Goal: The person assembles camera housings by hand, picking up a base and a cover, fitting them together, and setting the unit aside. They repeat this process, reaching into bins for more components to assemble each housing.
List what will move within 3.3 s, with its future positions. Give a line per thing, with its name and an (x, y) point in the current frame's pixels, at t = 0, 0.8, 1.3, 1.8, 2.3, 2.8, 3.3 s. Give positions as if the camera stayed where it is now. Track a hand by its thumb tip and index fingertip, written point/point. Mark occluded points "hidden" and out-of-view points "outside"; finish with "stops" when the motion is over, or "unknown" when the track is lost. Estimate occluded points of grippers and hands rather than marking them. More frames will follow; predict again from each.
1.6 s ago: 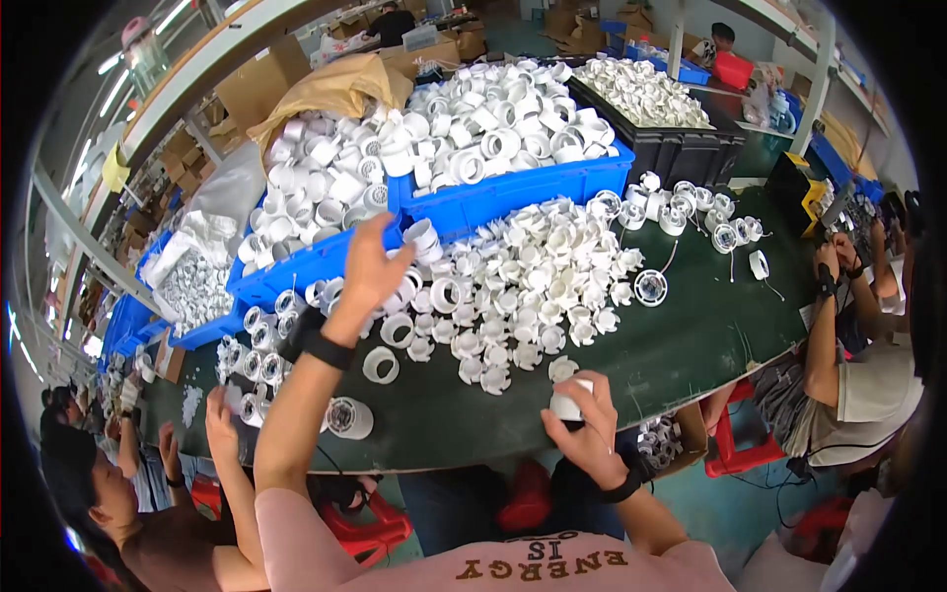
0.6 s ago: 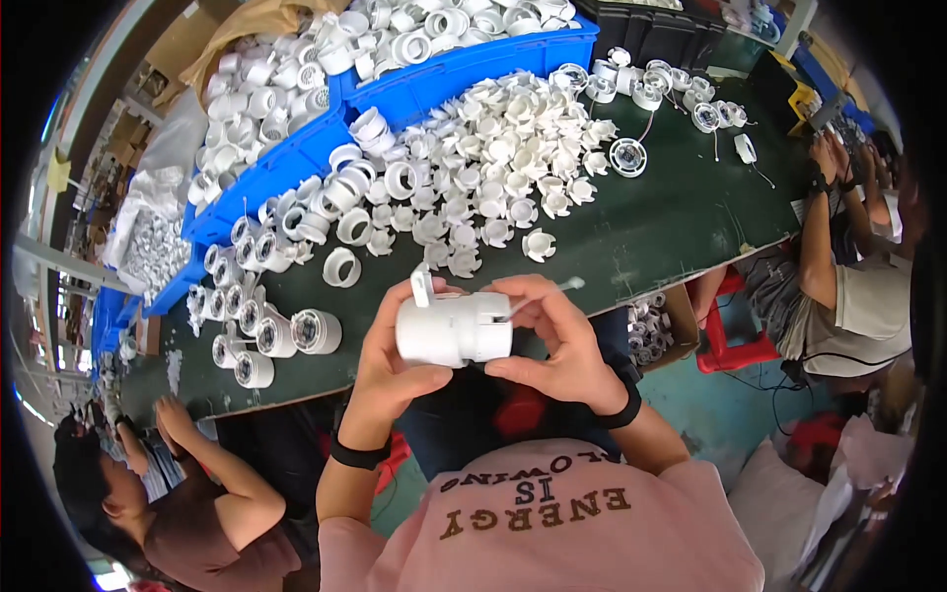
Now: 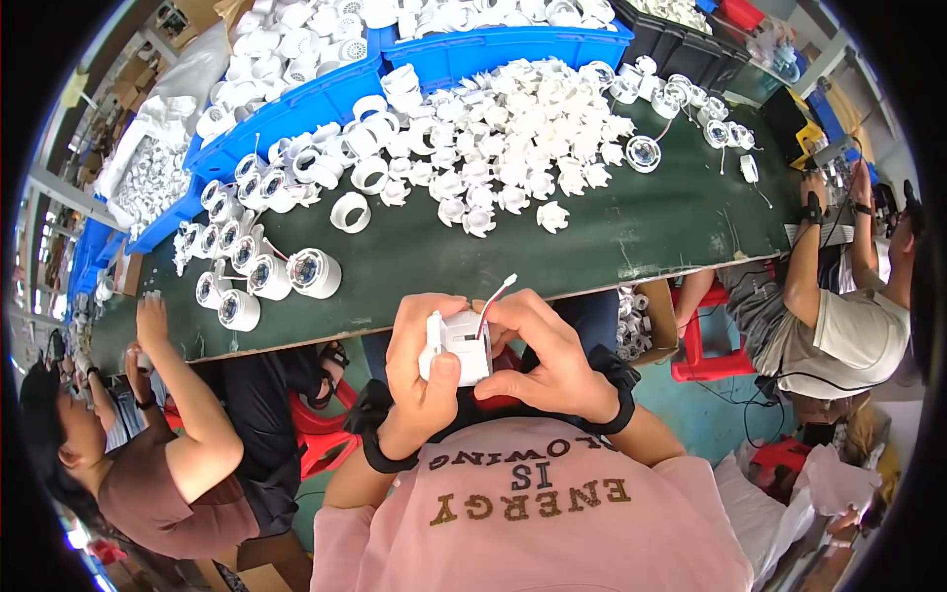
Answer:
white camera core with wire: (475, 348) (474, 338) (363, 286) (289, 253) stops
white outer housing with bracket: (453, 348) (466, 326) (356, 282) (298, 257) stops
round lens module with wire: (644, 152) (644, 152) (644, 152) (636, 154) (617, 193) (630, 172) (682, 203)
white petal-shaped insert: (552, 218) (552, 218) (552, 218) (552, 218) (552, 218) (588, 179) (600, 189)
left hand: (445, 354)/(452, 306) (479, 350)/(457, 301) (351, 279)/(353, 282) (275, 245)/(265, 253) (481, 292)/(477, 266) (603, 215)/(609, 183) (598, 176)/(597, 175)
right hand: (476, 401)/(478, 314) (490, 351)/(477, 307) (574, 283)/(571, 250) (636, 169)/(638, 139) (611, 202)/(613, 167) (629, 178)/(631, 150) (678, 204)/(684, 182)

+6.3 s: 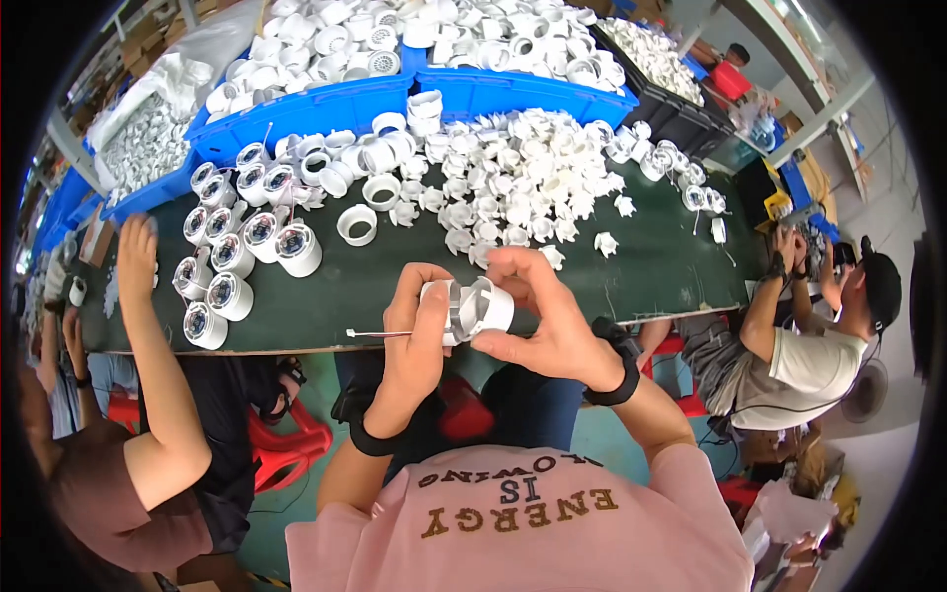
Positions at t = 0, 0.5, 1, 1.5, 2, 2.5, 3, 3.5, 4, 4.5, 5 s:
round lens module with wire: (440, 312) (483, 332) (523, 362) (552, 288) (567, 306) (568, 289) (548, 326) (512, 387) (521, 403) (411, 307) (334, 282)
white plastic sleeve ring: (493, 308) (508, 338) (523, 366) (548, 275) (555, 296) (554, 272) hidden hidden hidden hidden hidden
white outer housing with bracket: hidden hidden hidden hidden (353, 69) (403, 92) (499, 314) (477, 381) (485, 399) (392, 299) (340, 294)
bunch of wired lens modules: (698, 191) (698, 191) (698, 191) (698, 191) (698, 191) (698, 191) (698, 191) (698, 191) (698, 191) (698, 191) (682, 200)
left hand: (432, 281)/(451, 285) (471, 298)/(490, 309) (492, 331)/(510, 318) (546, 332)/(534, 251) (359, 84)/(343, 84) (413, 116)/(395, 72) (506, 358)/(530, 298) (454, 359)/(465, 332) (460, 389)/(467, 357) (391, 313)/(377, 285) (294, 296)/(289, 290)
right hand: (478, 347)/(485, 252) (498, 372)/(498, 307) (513, 404)/(510, 325) (517, 294)/(546, 255) (528, 313)/(572, 276) (545, 298)/(576, 260) (517, 349)/(514, 300) (495, 415)/(506, 343) (493, 443)/(508, 361) (619, 254)/(639, 213) (694, 186)/(699, 179)

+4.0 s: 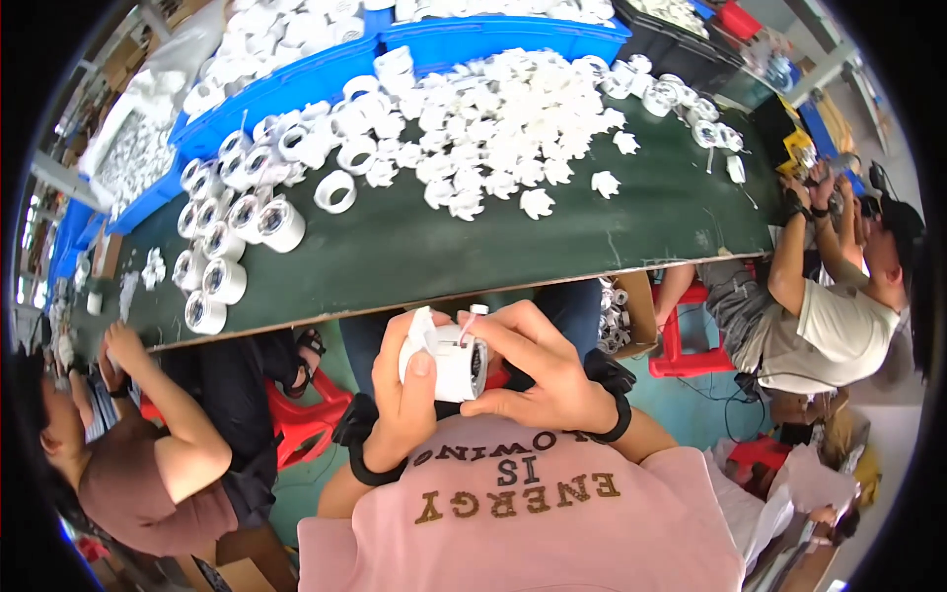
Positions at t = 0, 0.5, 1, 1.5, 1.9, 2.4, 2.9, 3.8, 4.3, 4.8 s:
round lens module with wire: (473, 367) (375, 271) (307, 257) (302, 259) (301, 262) (297, 235) stops
white outer housing with bracket: (442, 363) (362, 265) (319, 266) (314, 266) (312, 267) (308, 244) stops
bunch of wired lens modules: (710, 127) (710, 127) (691, 135) (645, 128) (629, 118) stops
round lens module with wire: hidden hidden hidden (653, 176) (634, 171) (610, 169) (604, 172) (366, 239) (373, 253) (415, 270)
white petal-shaped insert: hidden (600, 185) (600, 185) (600, 185) (600, 185) (600, 182) (598, 185) (368, 233) (381, 248) (445, 268)
white plastic sleeve ring: hidden hidden hidden hidden hidden hidden hidden hidden (431, 129) (469, 268)
left hand: (421, 352)/(435, 317) (369, 279)/(356, 252) (279, 276)/(277, 270) (278, 281)/(275, 275) (273, 281)/(275, 272) (285, 283)/(275, 272) (296, 272)/(264, 270) (340, 234)/(369, 209) (337, 239)/(365, 211) (416, 242)/(432, 242)
right hand: (466, 408)/(468, 319) (611, 192)/(628, 145) (702, 121)/(707, 113) (645, 114)/(654, 114) (650, 151)/(655, 135) (617, 166)/(609, 145) (609, 173)/(600, 152) (404, 144)/(393, 114) (414, 136)/(435, 139) (466, 268)/(462, 235)

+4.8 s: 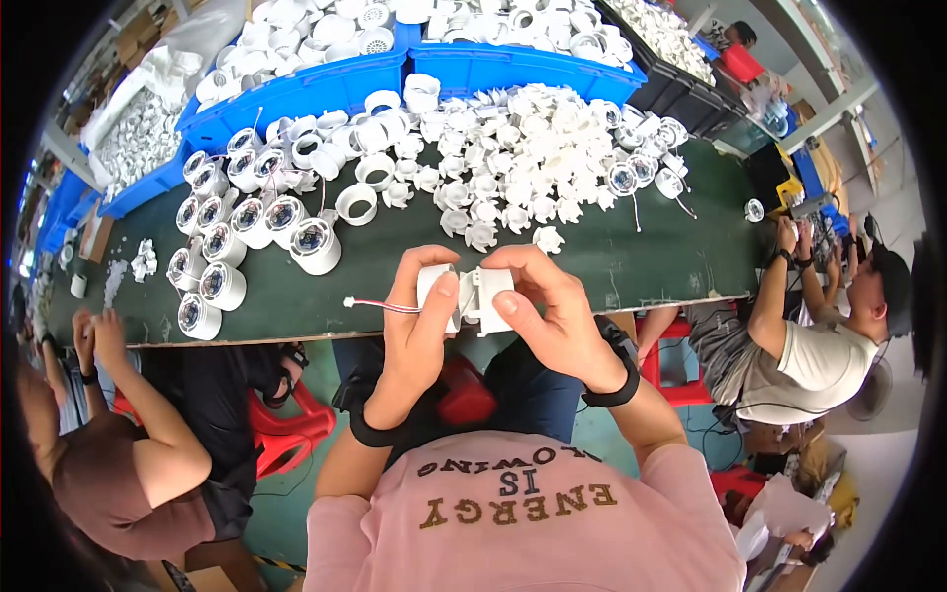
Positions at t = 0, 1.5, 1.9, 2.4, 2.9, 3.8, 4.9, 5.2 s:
round lens module with wire: (438, 296) (527, 293) (525, 287) (534, 275) (514, 324) (458, 374) (420, 339) (276, 299)
white plastic sleeve ring: (496, 300) (529, 277) (521, 273) (526, 263) (495, 312) hidden hidden hidden
white outer housing with bracket: hidden hidden (375, 46) (421, 54) (436, 293) (432, 378) (408, 330) (271, 292)
left hand: (447, 270)/(457, 270) (413, 64)/(397, 46) (364, 45)/(358, 44) (399, 51)/(383, 37) (454, 322)/(434, 252) (416, 378)/(426, 334) (427, 337)/(408, 306) (283, 286)/(270, 279)
right hand: (494, 301)/(490, 267) (515, 300)/(536, 250) (509, 299)/(540, 248) (530, 291)/(542, 242) (511, 344)/(525, 275) (458, 413)/(464, 323) (467, 363)/(465, 292) (678, 71)/(675, 75)

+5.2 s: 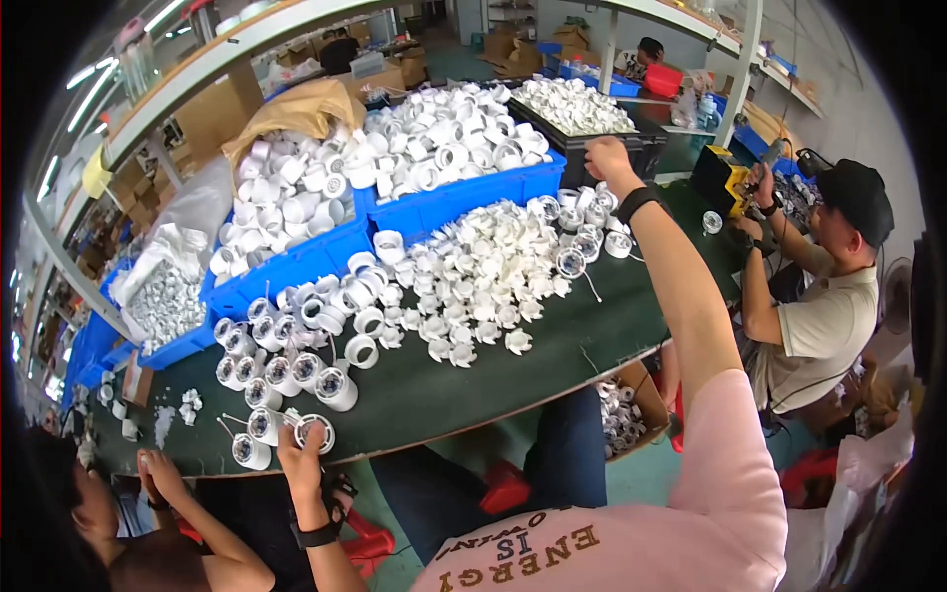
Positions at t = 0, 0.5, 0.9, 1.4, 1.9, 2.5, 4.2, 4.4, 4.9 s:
round lens module with wire: (312, 434) (290, 423) stops
round lens module with wire: hidden hidden (613, 245) (625, 270) (541, 325) (556, 327) (419, 425) (427, 425) (450, 416)
white petal-shaped insert: (518, 342) (518, 342) (518, 342) (513, 342) (532, 337) (547, 334) (435, 418) (443, 418) (464, 413)
white plastic sleeve ring: hidden hidden hidden hidden hidden hidden (442, 269) (445, 282) (478, 406)
left hand: (317, 424)/(306, 420) (271, 428)/(272, 436) (415, 437)/(415, 437) (538, 366)/(528, 338) (474, 398)/(466, 374) (447, 398)/(434, 379) (400, 402)/(430, 402) (405, 396)/(438, 398) (440, 396)/(459, 392)
right hand: (581, 142)/(582, 146) (520, 372)/(512, 370) (613, 253)/(616, 233) (615, 256)/(619, 252) (536, 333)/(535, 304) (554, 328)/(553, 302) (438, 277)/(446, 265) (452, 285)/(462, 286) (473, 437)/(467, 386)

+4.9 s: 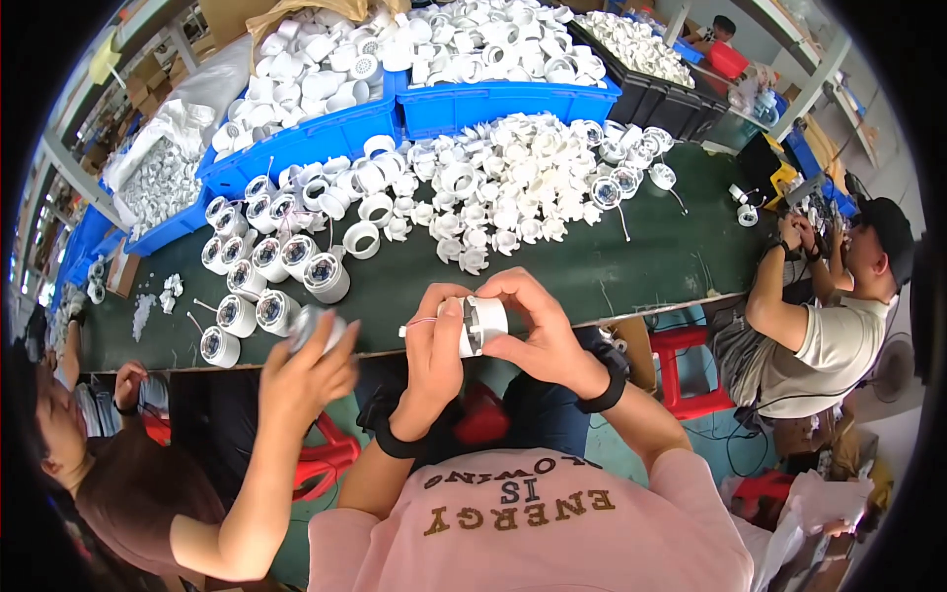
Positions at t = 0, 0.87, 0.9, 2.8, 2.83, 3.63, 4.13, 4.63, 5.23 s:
round lens module with wire: (454, 327) (483, 364) (485, 366) (486, 365) (486, 365) (464, 382) (467, 396) (447, 319) (516, 318)
white plastic sleeve ring: (490, 321) (517, 361) (518, 363) (514, 365) (512, 364) (498, 383) (499, 396) (470, 316) (511, 297)
left hand: (449, 301)/(470, 301) (481, 348)/(494, 331) (483, 351)/(496, 332) (474, 344)/(492, 343) (477, 341)/(496, 341) (460, 369)/(478, 345) (467, 388)/(479, 362) (454, 304)/(451, 296) (326, 123)/(310, 119)
right hand: (476, 356)/(481, 296) (504, 369)/(503, 320) (505, 371)/(504, 316) (504, 390)/(512, 337) (507, 389)/(516, 336) (486, 416)/(492, 349) (488, 432)/(494, 365) (475, 344)/(481, 288) (495, 320)/(527, 273)

